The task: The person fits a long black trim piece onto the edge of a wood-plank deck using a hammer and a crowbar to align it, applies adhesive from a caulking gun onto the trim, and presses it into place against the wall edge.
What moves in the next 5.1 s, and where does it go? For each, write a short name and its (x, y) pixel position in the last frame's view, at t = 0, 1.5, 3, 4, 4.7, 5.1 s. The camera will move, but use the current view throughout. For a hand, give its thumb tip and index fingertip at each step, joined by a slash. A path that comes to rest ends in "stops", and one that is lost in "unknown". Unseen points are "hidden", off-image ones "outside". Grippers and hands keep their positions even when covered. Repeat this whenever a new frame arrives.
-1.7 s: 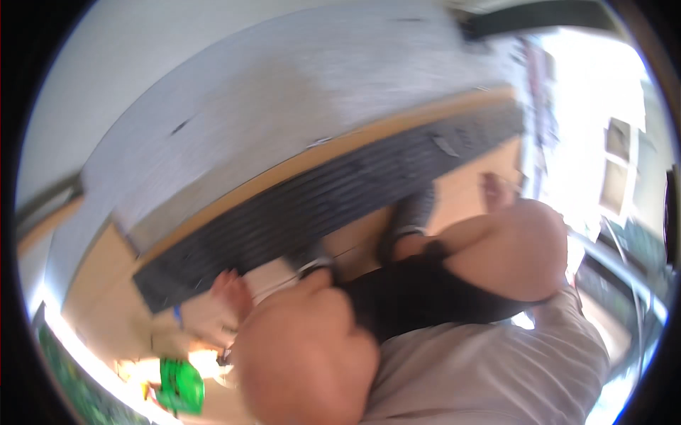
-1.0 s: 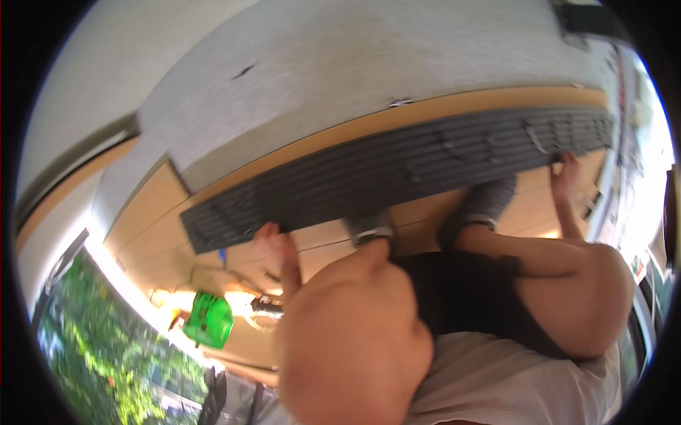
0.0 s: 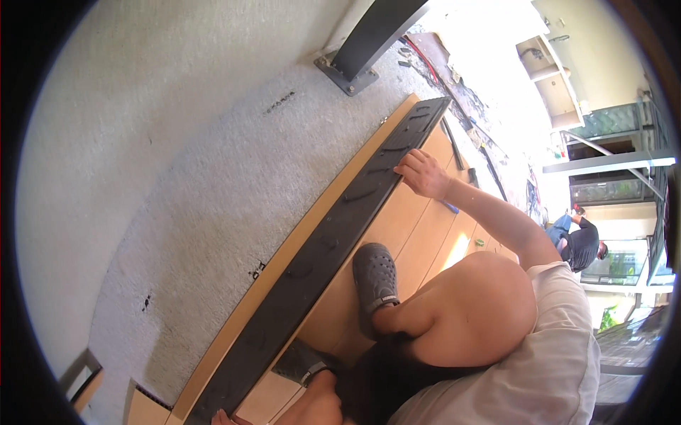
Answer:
long wood-look deck plank with black underside: (303, 274) (239, 258) (238, 255) (240, 254) (247, 240) (246, 232)
left hand: (229, 414)/(220, 409) (185, 356)/(172, 348) (162, 320)/(162, 331) (167, 312)/(166, 322) (160, 322)/(160, 326) (156, 326)/(154, 329)
right hand: (404, 177)/(400, 168) (371, 105)/(360, 98) (320, 116)/(326, 110) (315, 115)/(318, 111) (303, 134)/(312, 126) (295, 142)/(303, 134)

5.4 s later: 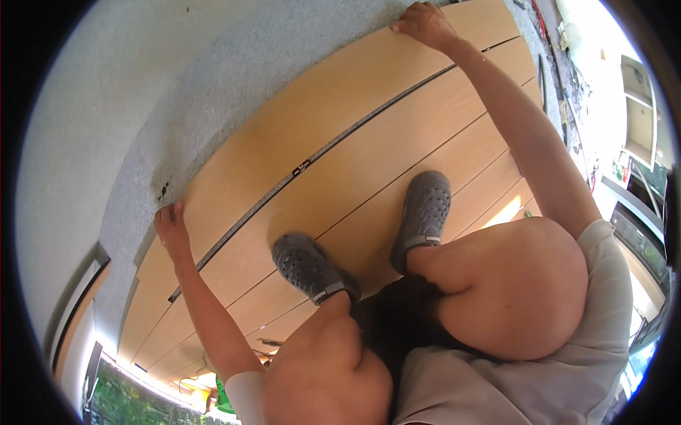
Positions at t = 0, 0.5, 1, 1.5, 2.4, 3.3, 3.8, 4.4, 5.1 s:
long wood-look deck plank with black underside: (285, 130) (287, 136) (332, 143) (345, 148) (288, 134) (301, 126) (255, 158) (218, 214) (224, 206)
left hand: (179, 206)/(175, 210) (224, 217)/(194, 187) (226, 217)/(209, 171) (228, 217)/(212, 166) (238, 204)/(214, 165) (250, 194)/(216, 162) (170, 228)/(153, 229) (156, 247)/(153, 247) (158, 254)/(151, 251)
right hand: (397, 29)/(402, 23) (394, 56)/(380, 24) (433, 238)/(423, 198) (461, 282)/(450, 255) (358, 84)/(341, 46) (366, 60)/(362, 41) (381, 56)/(364, 35) (211, 176)/(194, 167) (269, 157)/(241, 158)

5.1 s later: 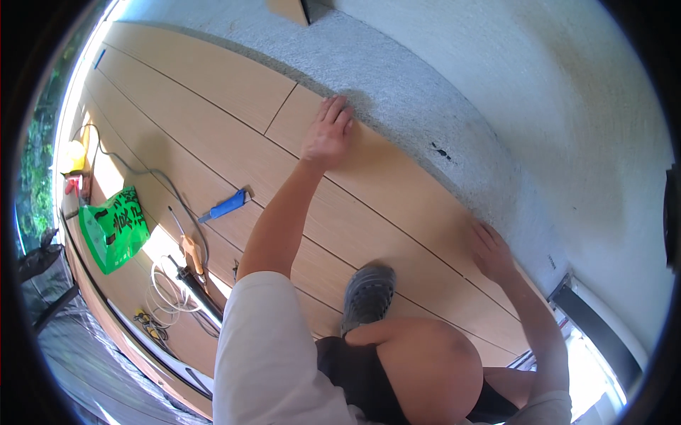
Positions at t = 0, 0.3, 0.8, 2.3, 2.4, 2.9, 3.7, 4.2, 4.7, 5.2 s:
long wood-look deck plank with black underside: (458, 239) (460, 233) (457, 233) (457, 233) (457, 233) (457, 233) (434, 231) (439, 240) stops
left hand: (351, 120)/(351, 107) (347, 121)/(338, 99) (314, 103)/(284, 86) (310, 127)/(278, 89) (310, 128)/(278, 91) (280, 100)/(270, 91) (287, 89)/(293, 82) (286, 89)/(292, 84) (282, 89)/(288, 85) (245, 63)/(247, 61)
right hand: (474, 253)/(473, 232) (456, 266)/(453, 245) (453, 261)/(450, 239) (429, 257)/(418, 234) (427, 256)/(417, 232) (434, 229)/(436, 212) (437, 193)/(438, 185) (437, 213)/(443, 192) (439, 259)/(431, 240) (432, 238)/(439, 216)

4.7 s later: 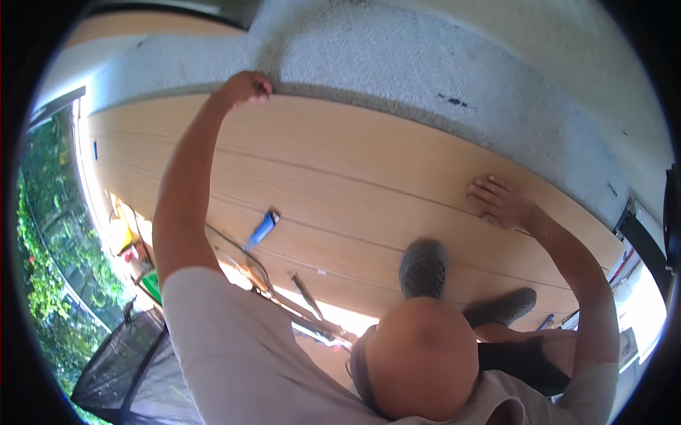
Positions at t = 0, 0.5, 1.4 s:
left hand: (265, 100)/(268, 93) (223, 88)/(223, 86) (244, 87)/(254, 84)
right hand: (490, 216)/(477, 198) (473, 202)/(473, 178) (572, 206)/(588, 212)

